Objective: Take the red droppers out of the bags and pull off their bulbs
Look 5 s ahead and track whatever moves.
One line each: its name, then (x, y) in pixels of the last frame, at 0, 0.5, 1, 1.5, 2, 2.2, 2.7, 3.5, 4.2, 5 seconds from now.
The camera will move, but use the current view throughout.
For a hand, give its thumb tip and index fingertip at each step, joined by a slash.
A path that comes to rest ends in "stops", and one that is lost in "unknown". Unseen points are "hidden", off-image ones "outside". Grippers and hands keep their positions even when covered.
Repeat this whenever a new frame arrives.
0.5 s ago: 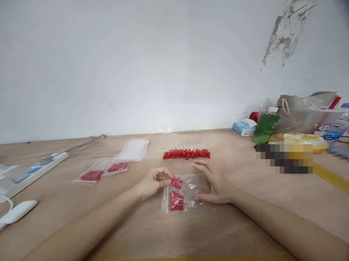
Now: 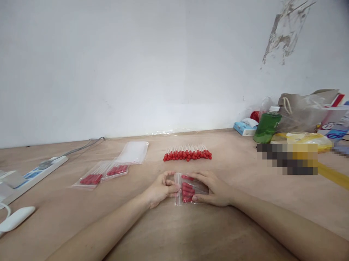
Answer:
clear zip bag: (192, 189) (195, 189) (197, 193) (196, 200) (197, 201) (199, 202) (197, 203) (188, 181) (186, 176) (187, 176)
left hand: (184, 187)/(176, 174) (185, 185)/(178, 171) (184, 187)/(179, 172) (180, 185)/(181, 173) (180, 187)/(180, 176) (181, 188)/(181, 175) (181, 185)/(174, 175) (173, 177)/(176, 174) (177, 174)/(181, 176) (180, 179)/(180, 178)
right hand: (195, 201)/(186, 176) (193, 182)/(186, 179) (182, 182)/(178, 186) (182, 180)/(179, 186) (182, 180)/(178, 182) (181, 182)/(173, 184) (182, 181)/(178, 187) (190, 166)/(189, 164) (199, 183)/(197, 180) (199, 185)/(193, 176)

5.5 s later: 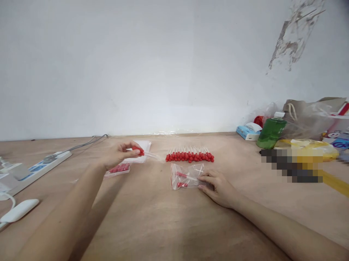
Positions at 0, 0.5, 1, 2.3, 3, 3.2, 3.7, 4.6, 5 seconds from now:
bunch of red droppers: (145, 153) (161, 154) (164, 156) stops
bunch of red droppers: (185, 181) (185, 181) (185, 181) (181, 183) (147, 157) (136, 144) (164, 151) stops
left hand: (143, 152)/(142, 150) (165, 159)/(164, 155) (164, 161)/(160, 154) (178, 185)/(183, 183) (144, 158)/(144, 154) (135, 144)/(134, 138) (164, 153)/(167, 152) (161, 151)/(163, 152) (161, 151)/(163, 152)

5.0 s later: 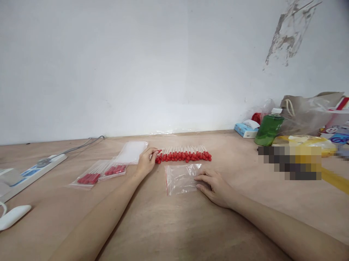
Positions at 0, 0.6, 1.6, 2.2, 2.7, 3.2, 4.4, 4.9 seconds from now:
clear zip bag: (184, 179) (184, 178) (182, 184) (229, 162) (222, 153) (226, 156) stops
clear zip bag: (115, 169) (115, 169) (115, 169) (114, 169) (103, 167) hidden (193, 183) (199, 194)
left hand: (157, 152)/(159, 153) (161, 156)/(163, 153) (174, 187)/(179, 172) (112, 179)/(115, 173) (99, 169)/(104, 168) unknown
right hand: (200, 186)/(194, 181) (200, 186)/(195, 180) (195, 195)/(185, 188) (235, 176)/(230, 172) (218, 157)/(218, 153) (209, 170)/(207, 156) (195, 188)/(191, 180) (182, 181)/(175, 184)

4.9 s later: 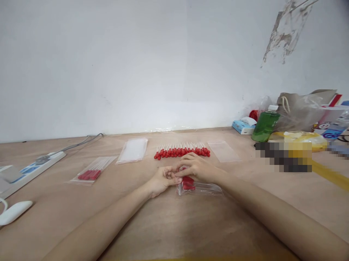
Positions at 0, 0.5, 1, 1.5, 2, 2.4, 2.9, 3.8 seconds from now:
clear zip bag: (198, 186) (195, 186) (192, 181) (185, 177) stops
bunch of red droppers: hidden hidden hidden hidden hidden (180, 178) (179, 179) (138, 147)
left hand: (184, 181)/(183, 173) (182, 176)/(183, 173) (174, 175)/(176, 174) (170, 174)/(175, 174) (173, 177)/(181, 179) (179, 184)/(179, 181) (175, 182)/(178, 180) (140, 148)/(139, 146)
right hand: (182, 175)/(175, 178) (182, 172)/(179, 177) (188, 160)/(183, 158) (198, 186)/(194, 178) stops

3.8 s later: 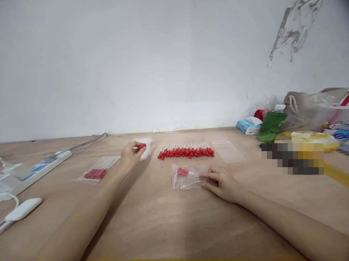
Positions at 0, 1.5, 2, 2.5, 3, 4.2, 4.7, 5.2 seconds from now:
clear zip bag: (190, 177) (191, 176) (191, 175) (191, 172) (192, 171) (204, 162) (229, 148) (230, 149)
bunch of red droppers: (142, 146) (156, 154) (156, 154) (156, 154) hidden hidden hidden hidden
bunch of red droppers: (187, 173) (187, 173) (183, 174) (141, 135) (159, 150) (157, 153) stops
left hand: (145, 147)/(143, 145) (182, 179)/(187, 172) (179, 176)/(177, 174) (140, 140)/(139, 137) (159, 152)/(160, 148) (140, 156)/(139, 152) unknown
right hand: (204, 184)/(200, 177) (205, 183)/(198, 178) (206, 183)/(198, 171) (205, 184)/(196, 174) (205, 184)/(197, 175) (223, 165)/(221, 166) (224, 158)/(227, 158) (225, 158)/(224, 150)

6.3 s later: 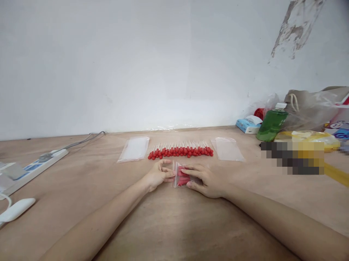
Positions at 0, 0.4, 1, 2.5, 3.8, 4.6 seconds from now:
clear zip bag: (189, 175) (195, 183) (191, 186) (188, 178) (186, 176) (186, 176)
bunch of red droppers: hidden hidden hidden (184, 181) (124, 141) (147, 150)
left hand: (179, 173)/(172, 163) (183, 180)/(178, 167) (180, 178)/(178, 165) (182, 188)/(182, 181) (124, 143)/(124, 141) (151, 153)/(150, 149)
right hand: (189, 185)/(181, 171) (187, 174)/(175, 173) (182, 174)/(179, 178) (201, 179)/(200, 178) (202, 182)/(197, 176) (202, 181)/(197, 176)

